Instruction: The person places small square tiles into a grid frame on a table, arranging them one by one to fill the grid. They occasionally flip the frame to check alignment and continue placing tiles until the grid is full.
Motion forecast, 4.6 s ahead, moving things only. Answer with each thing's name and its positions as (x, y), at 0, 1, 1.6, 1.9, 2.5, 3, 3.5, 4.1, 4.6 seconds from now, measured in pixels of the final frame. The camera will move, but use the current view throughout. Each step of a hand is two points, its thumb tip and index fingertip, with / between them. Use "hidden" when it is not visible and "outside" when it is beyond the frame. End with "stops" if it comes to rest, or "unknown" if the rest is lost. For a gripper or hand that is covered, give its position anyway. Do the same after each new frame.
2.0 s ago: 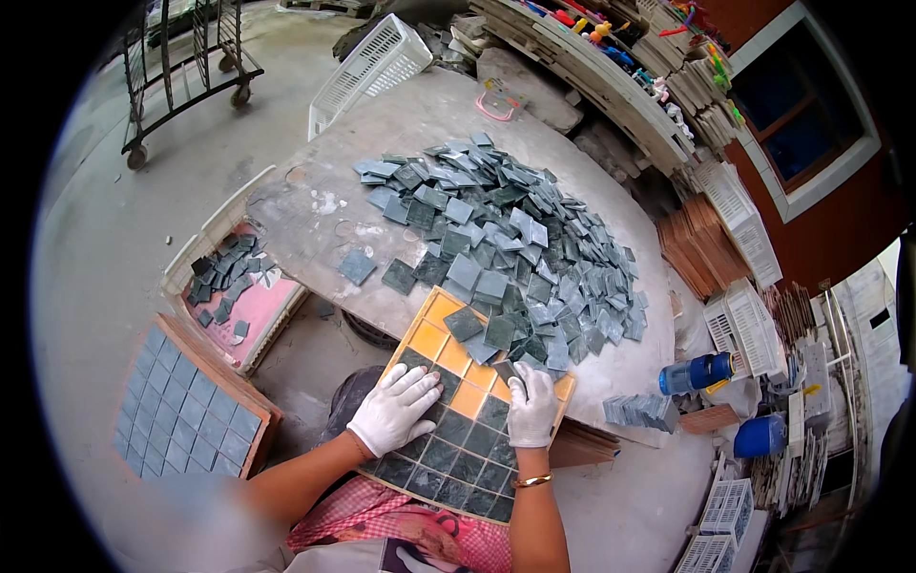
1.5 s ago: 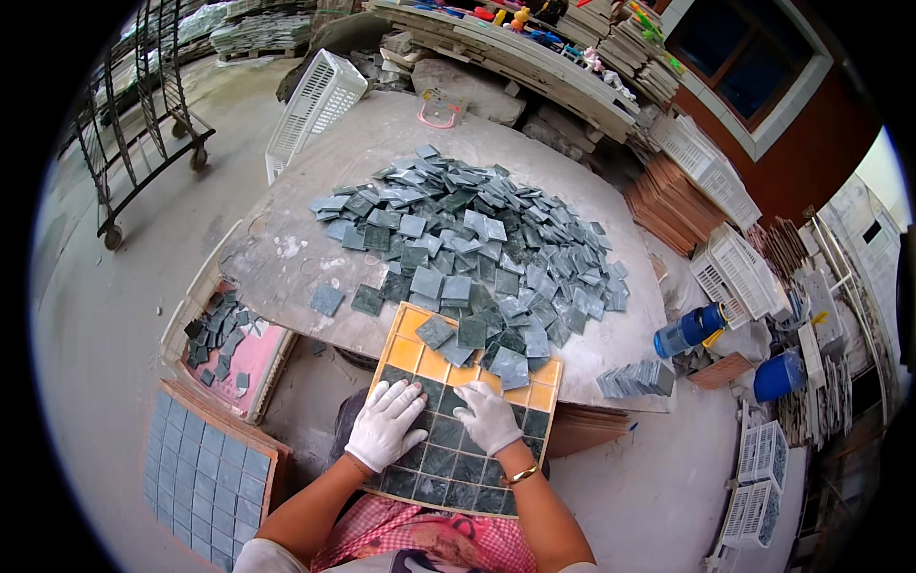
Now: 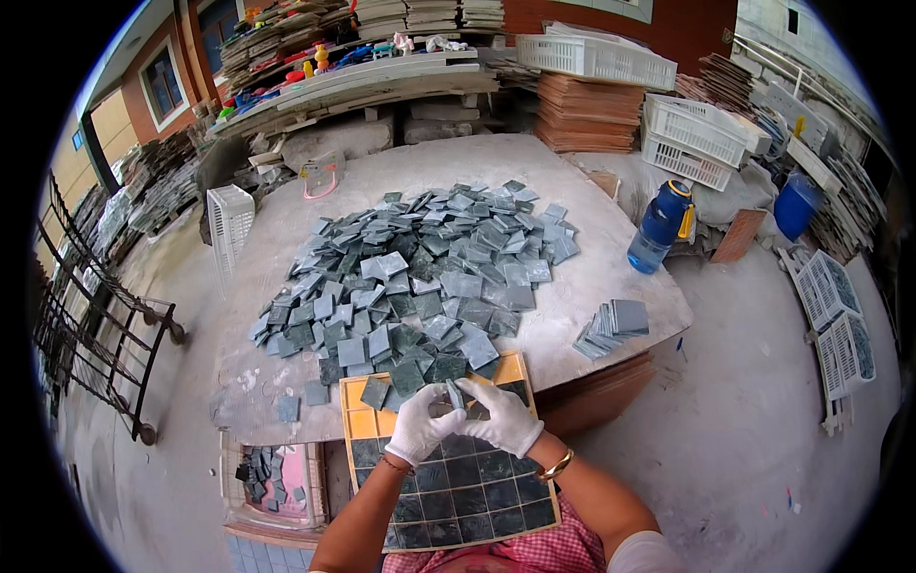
dark green square tile: (459, 394) (483, 391) (480, 404) (480, 404) (480, 404) (480, 404) (480, 404) hidden hidden
gray-green square tile: (452, 395) (424, 417) (447, 418) (431, 390) (447, 416) (452, 416) stops
left hand: (462, 411)/(452, 395) (433, 431)/(418, 407) (446, 435)/(438, 404) (457, 431)/(452, 399) (422, 436)/(417, 422) (426, 449)/(422, 439) (465, 388)/(461, 353) (435, 389)/(432, 359) (465, 433)/(459, 406)
right hand: (456, 428)/(460, 378) (483, 382)/(477, 373) (507, 390)/(504, 372) (512, 392)/(509, 378) (462, 417)/(457, 406) (461, 434)/(457, 423) (484, 371)/(498, 336) (511, 398)/(511, 380) (488, 409)/(490, 393)

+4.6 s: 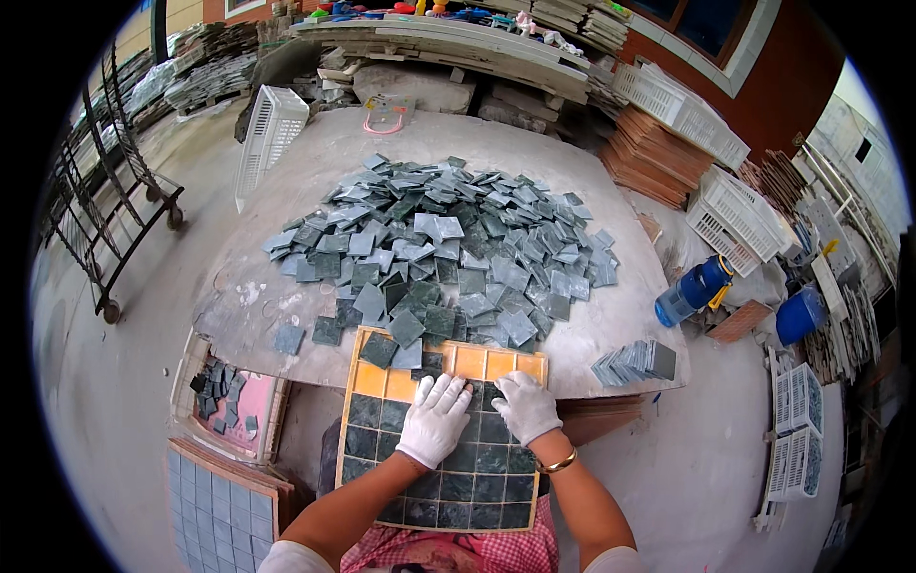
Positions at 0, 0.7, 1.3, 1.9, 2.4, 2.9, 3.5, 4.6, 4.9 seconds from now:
dark green square tile: hidden (499, 357) (470, 355) (468, 363) stops
dark green square tile: hidden hidden hidden (518, 329) (506, 372) (497, 397) stops
green square tile: hidden hidden hidden hidden hidden (522, 339) (528, 371) hidden hidden
dark green square tile: hidden hidden hidden hidden hidden hidden hidden (485, 351) (503, 357)
left hand: (464, 418)/(469, 390) (400, 501)/(392, 465) unknown
right hand: (493, 401)/(499, 387) (513, 347)/(511, 339) (479, 355)/(481, 336) (511, 339)/(533, 316) (518, 362)/(511, 355) (511, 366)/(520, 341) (537, 377)/(535, 353) (501, 340)/(496, 332) (514, 348)/(512, 338)

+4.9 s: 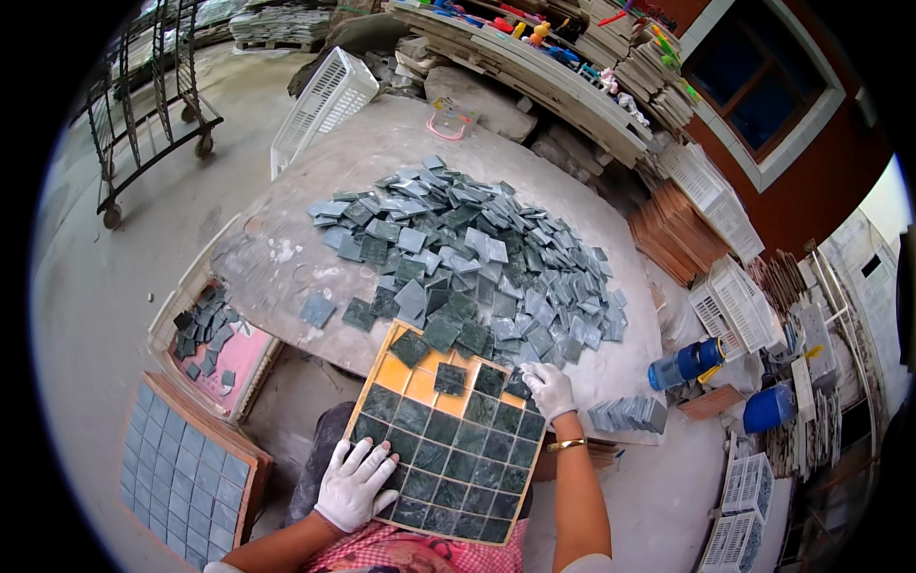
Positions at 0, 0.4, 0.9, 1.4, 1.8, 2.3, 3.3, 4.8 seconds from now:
dark green square tile: (409, 348) (409, 348) (409, 348) (398, 371) (391, 377) hidden hidden hidden
dark green square tile: hidden hidden (474, 336) (441, 360) (422, 360) (408, 348) hidden hidden
left hand: (395, 495)/(393, 460) (393, 495)/(391, 461) (414, 432)/(412, 399) (400, 391)/(407, 353) (386, 396)/(395, 359) (387, 387)/(385, 353) (421, 379)/(424, 336) (422, 385)/(422, 347)
right hand: (524, 377)/(523, 367) (528, 377)/(528, 364) (467, 353)/(483, 321) (451, 356)/(452, 339) (435, 353)/(431, 341) (417, 347)/(417, 330) (476, 356)/(499, 326) (487, 361)/(493, 343)

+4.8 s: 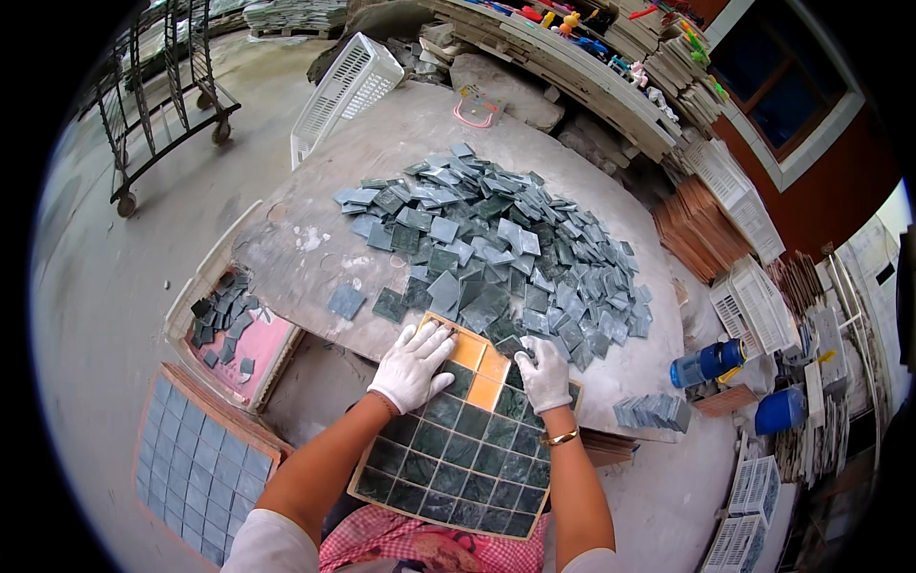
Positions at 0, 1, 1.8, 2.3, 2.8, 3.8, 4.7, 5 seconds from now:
dark green square tile: (511, 348) (496, 347) (484, 391) stops
green square tile: hidden hidden (486, 308) (483, 321) (470, 342) stops
right hand: (517, 353)/(524, 335) (489, 365)/(505, 333) (480, 324)/(499, 300) (497, 315)/(495, 308) (481, 365)/(484, 350) (496, 321)/(515, 292) (540, 457)/(545, 444) (565, 453)/(576, 440)

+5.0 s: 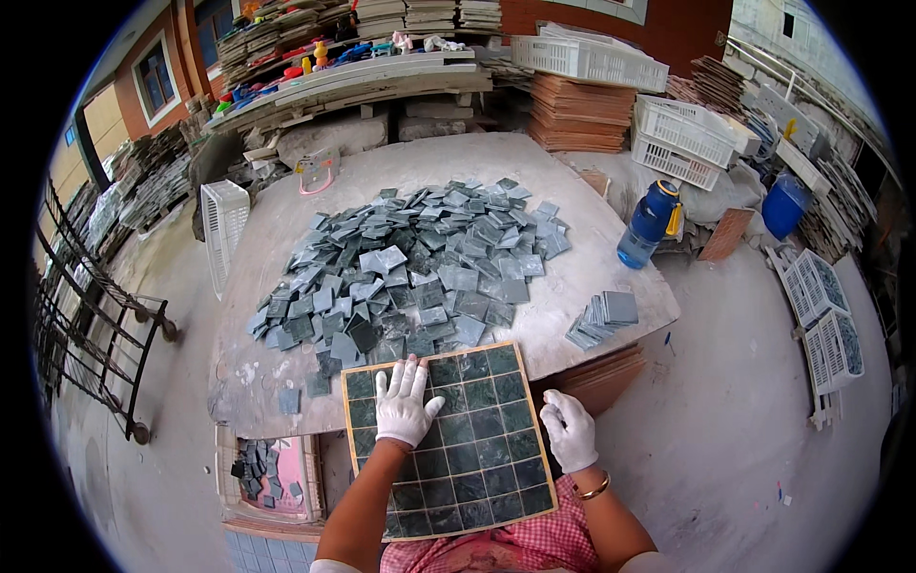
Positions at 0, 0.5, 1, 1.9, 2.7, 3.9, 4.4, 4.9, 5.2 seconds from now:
left hand: (441, 400)/(420, 363) (398, 475)/(367, 446) (440, 448)/(406, 413) (430, 504)/(395, 475) (390, 433)/(353, 409) (534, 531)/(537, 487) (567, 548)/(584, 520) (425, 508)/(416, 486) (428, 506)/(419, 486)
right hand: (543, 412)/(548, 394) (353, 428)/(361, 383) (491, 396)/(522, 362) (395, 480)/(392, 443) (518, 438)/(545, 403) (586, 474)/(578, 466) (526, 446)/(522, 434) (443, 402)/(436, 384) (438, 408)/(434, 379)

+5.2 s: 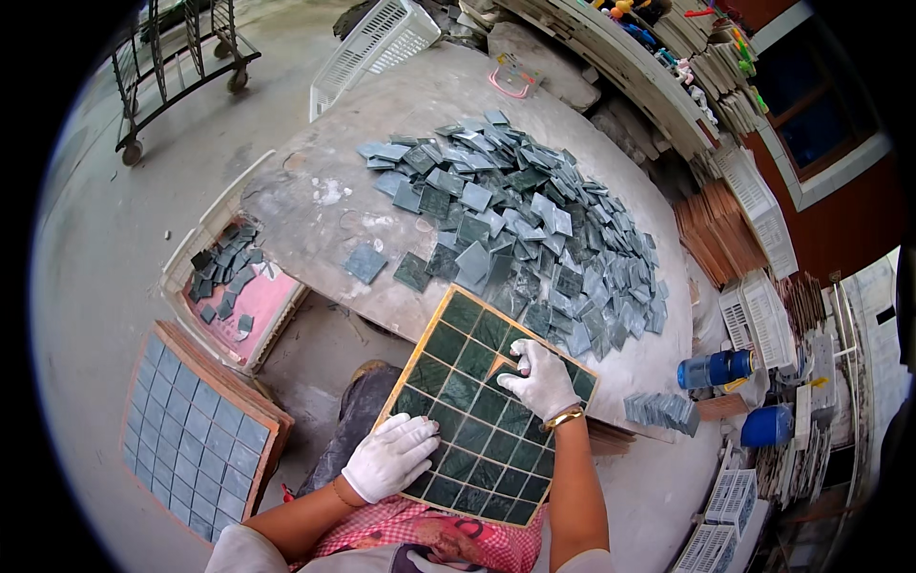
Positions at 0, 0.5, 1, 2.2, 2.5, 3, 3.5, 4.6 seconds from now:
dark green square tile: (511, 368) (488, 479) (465, 488) hidden hidden hidden hidden hidden
dark green square tile: hidden hidden hidden (523, 298) (511, 270) (515, 373) (496, 370) (498, 364)
left hand: (428, 464)/(436, 441) (459, 498)/(458, 438) (438, 459)/(458, 489) (321, 377)/(330, 377) (305, 376)/(313, 376) (312, 379)/(322, 378) (341, 395)/(348, 393) (406, 438)/(410, 431)
right hand: (502, 380)/(516, 353) (498, 485)/(504, 479) (476, 482)/(484, 464) (516, 312)/(527, 290) (490, 276)/(522, 261) (504, 392)/(518, 350) (508, 381)/(517, 354) (493, 379)/(505, 351)

